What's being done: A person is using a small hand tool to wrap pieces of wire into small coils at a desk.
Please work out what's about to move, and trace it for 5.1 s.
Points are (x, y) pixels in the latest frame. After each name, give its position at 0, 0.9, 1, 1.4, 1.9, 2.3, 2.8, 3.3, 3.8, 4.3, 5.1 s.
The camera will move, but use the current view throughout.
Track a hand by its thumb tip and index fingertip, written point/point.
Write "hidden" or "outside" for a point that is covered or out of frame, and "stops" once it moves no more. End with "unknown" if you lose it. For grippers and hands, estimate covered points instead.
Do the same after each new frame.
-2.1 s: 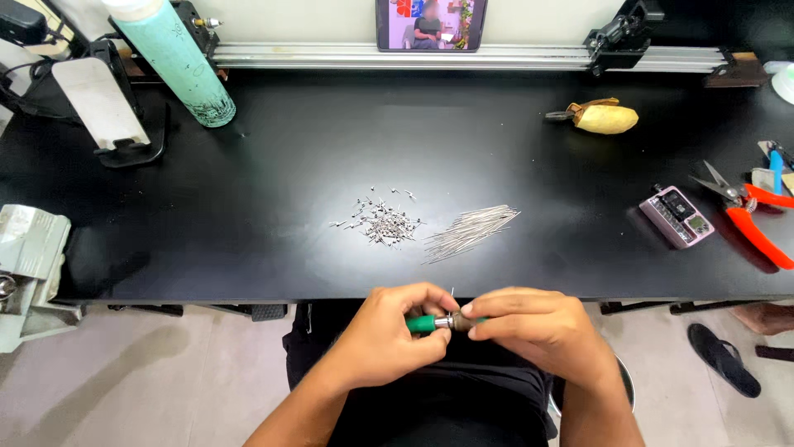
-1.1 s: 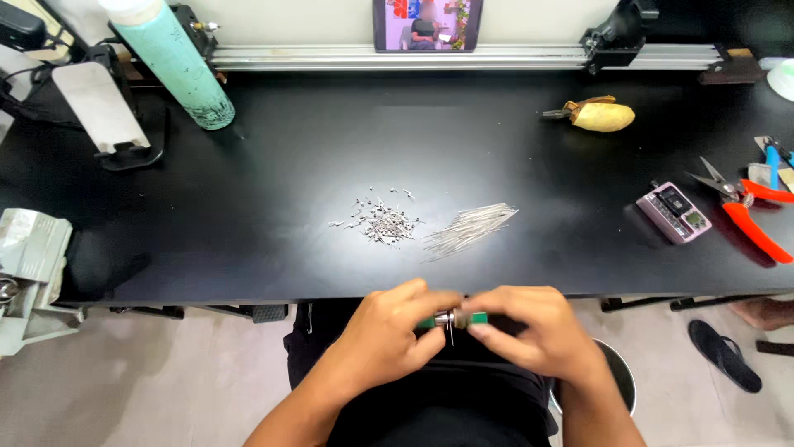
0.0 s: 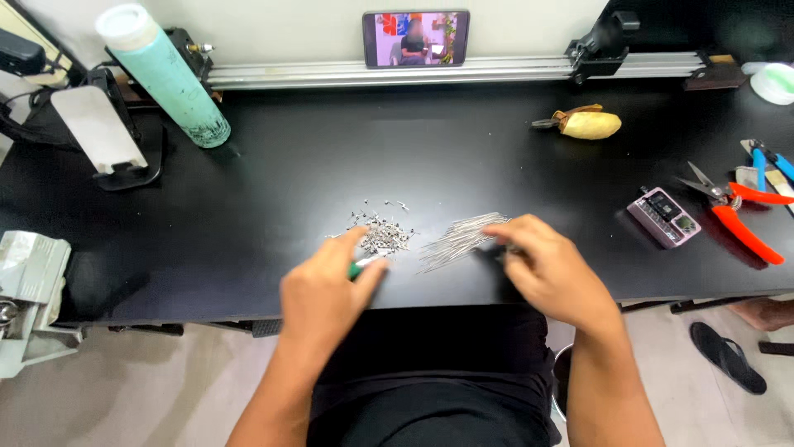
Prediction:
green-handled mandrel tool with thin metal pin: (361, 264) (420, 320) (421, 320) (435, 332) (421, 325) (423, 325) (435, 334) (432, 333) (429, 337) (418, 317) (385, 298)
green-handled winding tool with brown metal head: (511, 251) (531, 270) (527, 274) (512, 284) (495, 296) (473, 318) (471, 332) (464, 328) (467, 335) (506, 288) hidden
thin silver wire piece: hidden hidden hidden (467, 324) (443, 298) (440, 298) (446, 319) (443, 339) (446, 339) (439, 314) hidden
left hand: (387, 270)/(372, 227) (440, 323)/(451, 309) (442, 324)/(451, 310) (448, 332)/(461, 321) (439, 336)/(451, 319) (439, 333)/(442, 312) (436, 337)/(454, 318) (431, 336)/(441, 327) (436, 336)/(448, 331) (433, 339)/(442, 268) (418, 293)/(411, 273)
right hand: (508, 255)/(486, 227) (496, 264)/(496, 271) (491, 271)/(492, 274) (473, 307)/(466, 306) (492, 304)/(469, 273) (482, 325)/(475, 323) (479, 304)/(488, 347) (472, 318)/(463, 311) (464, 354)/(454, 332) (499, 303)/(485, 282) (513, 230)/(508, 240)

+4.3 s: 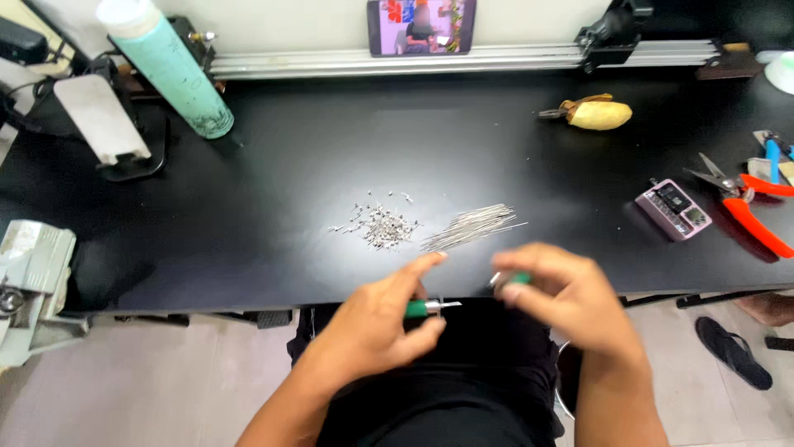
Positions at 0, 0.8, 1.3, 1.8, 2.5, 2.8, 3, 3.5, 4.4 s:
green-handled mandrel tool with thin metal pin: (421, 308) (387, 289) (405, 303) (433, 325) (424, 312) (422, 314) (425, 322) (437, 320) (434, 321)
green-handled winding tool with brown metal head: (510, 279) hidden hidden hidden (489, 302) (473, 305) (468, 320) stops
thin silver wire piece: hidden hidden hidden (466, 316) (441, 284) (441, 287) (450, 312) (447, 325) (449, 325)
left hand: (435, 331)/(445, 259) (421, 285)/(414, 264) (430, 297)/(436, 287) (455, 328)/(464, 310) (440, 323)/(446, 299) (440, 323)/(446, 300) (440, 331)/(451, 312) (434, 322)/(446, 309) (436, 321)/(448, 313)
right hand: (503, 295)/(489, 273) (517, 222)/(512, 232) (500, 220)/(495, 222) (481, 283)/(478, 299) (486, 313)/(485, 299) (488, 314)/(478, 309) (487, 332)/(474, 338) (481, 304)/(473, 302) (466, 333)/(457, 316)

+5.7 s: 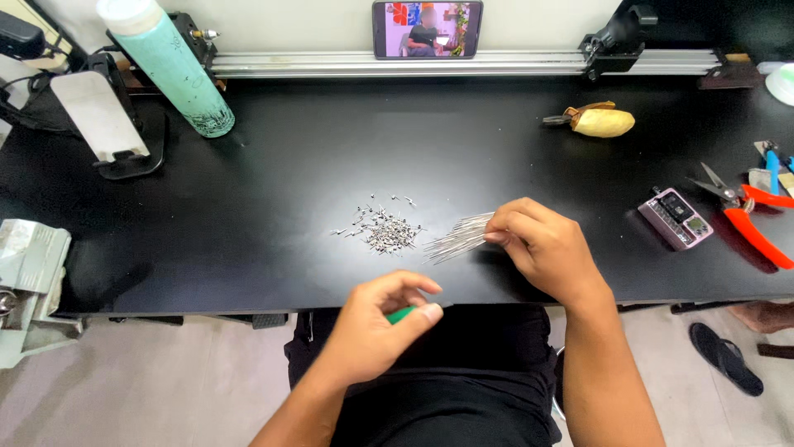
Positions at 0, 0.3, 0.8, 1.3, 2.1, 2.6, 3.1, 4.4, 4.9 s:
green-handled mandrel tool with thin metal pin: (402, 314) (435, 331) (429, 338) (423, 321) (429, 332) stops
green-handled winding tool with brown metal head: hidden hidden (504, 293) (480, 316) (465, 331) (464, 328) (467, 331) hidden (497, 280)
thin silver wire piece: hidden hidden (463, 322) (439, 291) (445, 346) (448, 321) (452, 331) hidden hidden
left hand: (432, 308)/(434, 292) (450, 326)/(457, 317) (456, 350)/(467, 337) (441, 330)/(443, 308) (429, 335)/(443, 322) (434, 338)/(452, 302) (434, 331)/(455, 294) (448, 329)/(460, 313) (453, 341)/(465, 327)
right hand: (496, 229)/(491, 234) (488, 271)/(489, 283) (476, 328)/(474, 313) (482, 329)/(480, 318) (464, 344)/(455, 331) (464, 337)/(460, 324) (471, 310)/(487, 353) (497, 262)/(494, 279) (487, 296)/(472, 283)

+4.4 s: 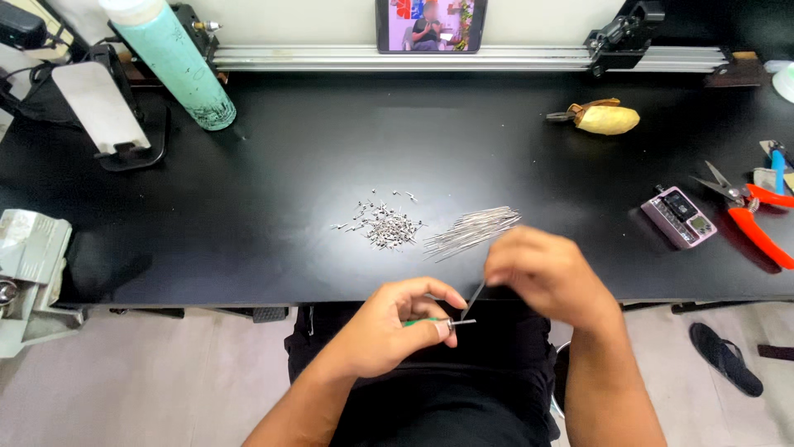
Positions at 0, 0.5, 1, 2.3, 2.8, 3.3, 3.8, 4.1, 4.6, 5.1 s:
green-handled mandrel tool with thin metal pin: (427, 323) (426, 326) (420, 316) (439, 323) (432, 326) (421, 307) (361, 254) (370, 270) (444, 333) (435, 334)
green-handled winding tool with brown metal head: hidden (497, 277) (474, 309) (470, 320) (469, 324) (504, 282) hidden hidden hidden hidden
thin silver wire piece: (474, 298) (460, 297) (436, 284) (446, 332) (449, 329) (442, 302) hidden hidden hidden hidden
left hand: (447, 325)/(460, 310) (453, 338)/(465, 324) (438, 323)/(442, 304) (431, 324)/(444, 314) (439, 331)/(455, 319) (439, 326)/(444, 260) (393, 245)/(374, 225) (403, 251)/(410, 247) (460, 332)/(474, 321) (463, 349)/(475, 333)
right hand: (498, 259)/(494, 276) (487, 293)/(472, 279) (482, 322)/(479, 312) (472, 327)/(460, 299) (471, 336)/(463, 323) (498, 296)/(485, 272) (492, 237)/(492, 232) (497, 230)/(500, 226) (499, 277)/(495, 296) (479, 321)/(482, 317)

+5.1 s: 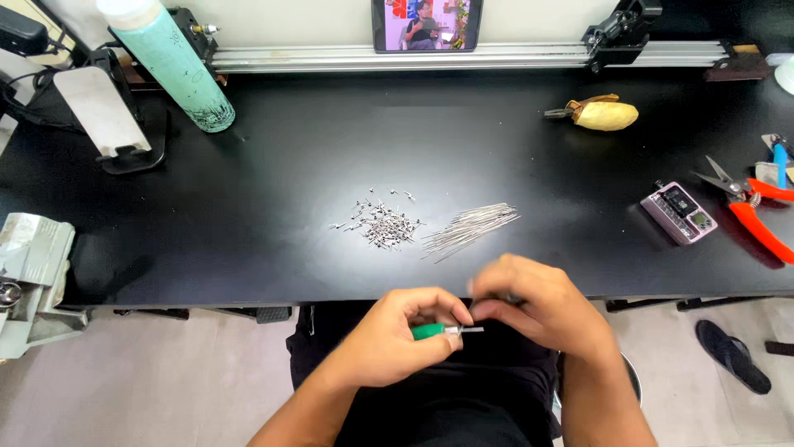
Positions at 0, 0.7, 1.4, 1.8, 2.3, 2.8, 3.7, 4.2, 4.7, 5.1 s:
green-handled mandrel tool with thin metal pin: (433, 330) (426, 325) (432, 324) (431, 325) (436, 325) (366, 252) (445, 331) (426, 314) (425, 323) (434, 323)
green-handled winding tool with brown metal head: hidden (470, 323) (474, 324) (472, 324) (474, 326) (551, 230) (517, 271) (497, 297) (469, 321) (479, 321)
thin silver wire piece: (468, 310) (454, 305) (452, 314) (453, 322) (457, 326) hidden hidden hidden hidden hidden
thin silver wire piece: hidden hidden hidden hidden hidden hidden (475, 323) (447, 284) (452, 312) (457, 310)
left hand: (461, 344)/(472, 329) (446, 333)/(457, 316) (431, 326)/(455, 285) (437, 329)/(456, 286) (432, 328)/(449, 300) (393, 259)/(383, 221) (461, 335)/(472, 317) (443, 326)/(453, 306) (445, 332)/(454, 311) (452, 335)/(441, 298)
right hand: (476, 317)/(479, 313) (488, 335)/(484, 343) (482, 309)/(474, 324) (476, 316)/(464, 323) (478, 300)/(487, 345) (527, 239)/(517, 211) (477, 312)/(481, 308) (496, 305)/(478, 277) (491, 330)/(481, 338) (490, 295)/(495, 339)

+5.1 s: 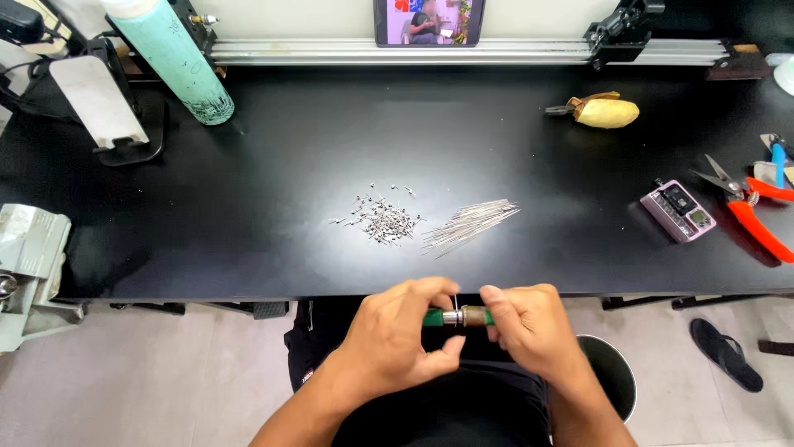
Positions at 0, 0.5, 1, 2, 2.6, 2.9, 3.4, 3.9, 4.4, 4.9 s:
green-handled mandrel tool with thin metal pin: (434, 318) (440, 321) (438, 319) (351, 256) (407, 299) (409, 297) (442, 276) (425, 264) stops
thin silver wire piece: (457, 305) (455, 319) (451, 322) hidden hidden hidden hidden hidden hidden hidden
left hand: (452, 330)/(441, 293) (440, 321)/(460, 290) (436, 321)/(452, 309) (386, 245)/(363, 222) (437, 294)/(442, 283) (439, 292)/(444, 284) (459, 279)/(462, 259) (449, 263)/(452, 243) stops
right hand: (490, 290)/(495, 335) (484, 300)/(482, 332) (485, 296)/(479, 317) (479, 241)/(477, 226) (492, 219)/(490, 226) (506, 210)/(507, 213) (519, 210)/(518, 213) (481, 259)/(491, 244) (486, 228)/(496, 221) (498, 210)/(498, 216)

